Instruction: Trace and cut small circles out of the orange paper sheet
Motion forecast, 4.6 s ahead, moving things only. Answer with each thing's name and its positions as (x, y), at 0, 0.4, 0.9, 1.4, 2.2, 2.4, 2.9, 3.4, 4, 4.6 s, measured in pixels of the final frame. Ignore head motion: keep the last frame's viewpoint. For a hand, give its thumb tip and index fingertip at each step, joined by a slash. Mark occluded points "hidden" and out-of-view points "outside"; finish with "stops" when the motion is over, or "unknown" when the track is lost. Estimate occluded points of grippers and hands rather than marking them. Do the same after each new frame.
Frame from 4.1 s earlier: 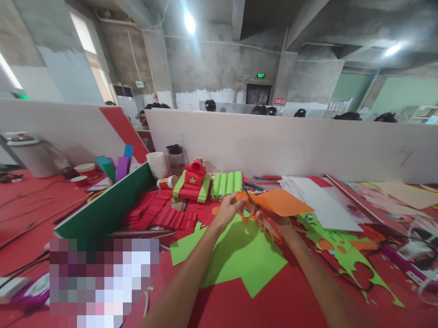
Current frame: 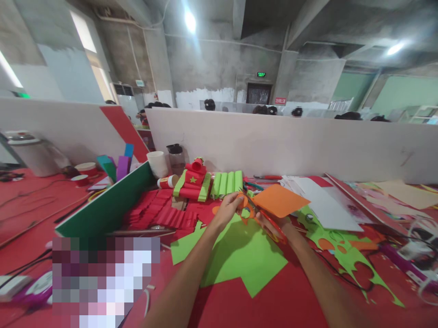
orange paper sheet: (278, 200) (277, 201) (275, 202) (271, 201) (262, 197) stops

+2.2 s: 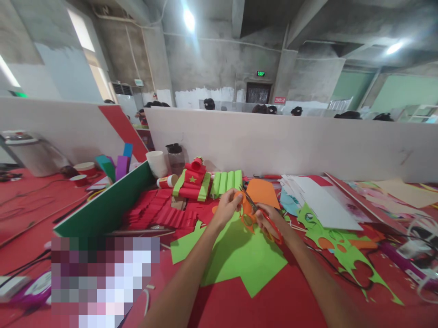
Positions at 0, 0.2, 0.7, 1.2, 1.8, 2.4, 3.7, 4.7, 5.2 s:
orange paper sheet: (261, 196) (261, 196) (261, 196) (261, 196) (261, 197) (260, 197) (256, 199) (260, 201) (249, 207)
scissors with red and yellow handles: (260, 214) (260, 214) (260, 215) (260, 214) (259, 215) (260, 215) (276, 206) (284, 203) (284, 200)
small orange paper circle: hidden hidden hidden hidden hidden hidden (238, 198) (232, 193) (229, 191)
left hand: (246, 194)/(240, 200) (247, 195)/(241, 201) (246, 195)/(241, 200) (245, 194)/(241, 199) (246, 195)/(241, 201) (246, 195)/(242, 201) (239, 196)/(238, 202) (244, 210)/(243, 211) (232, 189)/(227, 196)
right hand: (253, 213)/(251, 214) (252, 214)/(251, 214) (252, 215)/(253, 217) (250, 215)/(253, 218) (250, 215)/(253, 218) (251, 215)/(253, 217) (273, 204)/(265, 204) (274, 204)/(276, 197) (274, 203)/(278, 195)

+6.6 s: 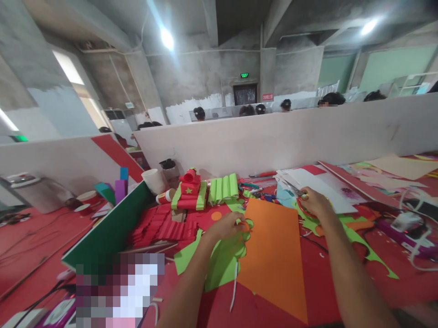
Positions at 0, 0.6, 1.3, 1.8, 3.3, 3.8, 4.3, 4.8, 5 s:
orange paper sheet: (272, 255) (271, 254) (268, 258) (263, 260) (254, 268) stops
small orange paper circle: hidden (224, 219) (224, 221) (224, 212) (235, 210) (238, 207) (239, 206) (243, 209) (244, 208)
left hand: (244, 227)/(245, 227) (219, 211)/(218, 214) (224, 222)/(225, 220) (222, 208)/(222, 210) (237, 204)/(232, 206) (236, 208)/(239, 202) (234, 207)/(238, 201) (231, 207)/(235, 201) (215, 207)/(217, 202)
right hand: (300, 198)/(300, 192) (279, 204)/(278, 200) (277, 208)/(276, 210) (285, 218)/(281, 214) (241, 207)/(235, 201) (239, 207)/(238, 208) (242, 206)/(238, 203) (240, 209)/(238, 211) (241, 208)/(240, 211)

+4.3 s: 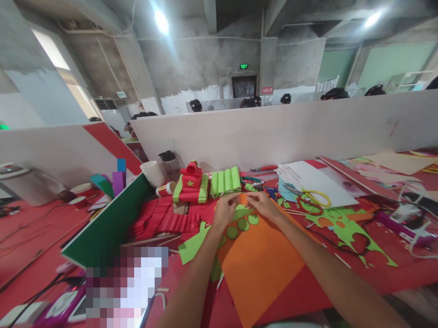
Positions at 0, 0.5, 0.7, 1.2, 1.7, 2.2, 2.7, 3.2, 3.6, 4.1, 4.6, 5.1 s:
small orange paper circle: hidden hidden (221, 209) (219, 207) (238, 203) (238, 200) (241, 201) (240, 200) (241, 202) (243, 206) hidden hidden
left hand: (238, 200)/(242, 194) (235, 200)/(239, 194) (218, 200)/(220, 195) (221, 210)/(221, 208) (237, 201)/(234, 202) (227, 205)/(235, 209) (230, 206)/(236, 209) (243, 204)/(239, 198) (239, 201)/(240, 201) (241, 206)/(248, 196) (247, 216)/(254, 204) (245, 215)/(252, 204)
right hand: (246, 199)/(242, 196) (244, 202)/(241, 204) (245, 201)/(244, 203) (243, 205)/(239, 205) (243, 202)/(239, 200) (247, 197)/(243, 196) (244, 203)/(242, 197) (247, 196)/(242, 198) (243, 205)/(242, 200) (247, 210)/(243, 199) (247, 210)/(242, 193) (245, 209)/(242, 190)

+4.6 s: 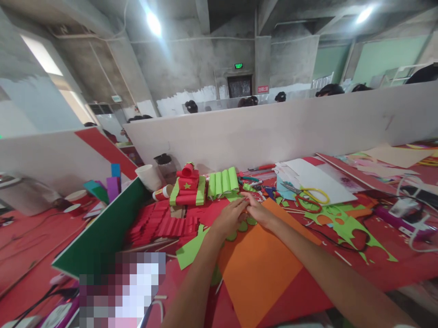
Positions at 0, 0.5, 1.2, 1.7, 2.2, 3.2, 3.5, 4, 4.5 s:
left hand: (245, 216)/(252, 205) (244, 216)/(250, 205) (243, 208)/(246, 195) (240, 212)/(247, 201) (245, 210)/(248, 198) (245, 208)/(247, 194) (244, 209)/(241, 204) (244, 210)/(243, 210) (243, 207)/(244, 201)
right hand: (245, 210)/(240, 193) (244, 209)/(240, 190) (242, 201)/(240, 197) (242, 205)/(240, 191) (243, 202)/(239, 192) (244, 199)/(242, 194) stops

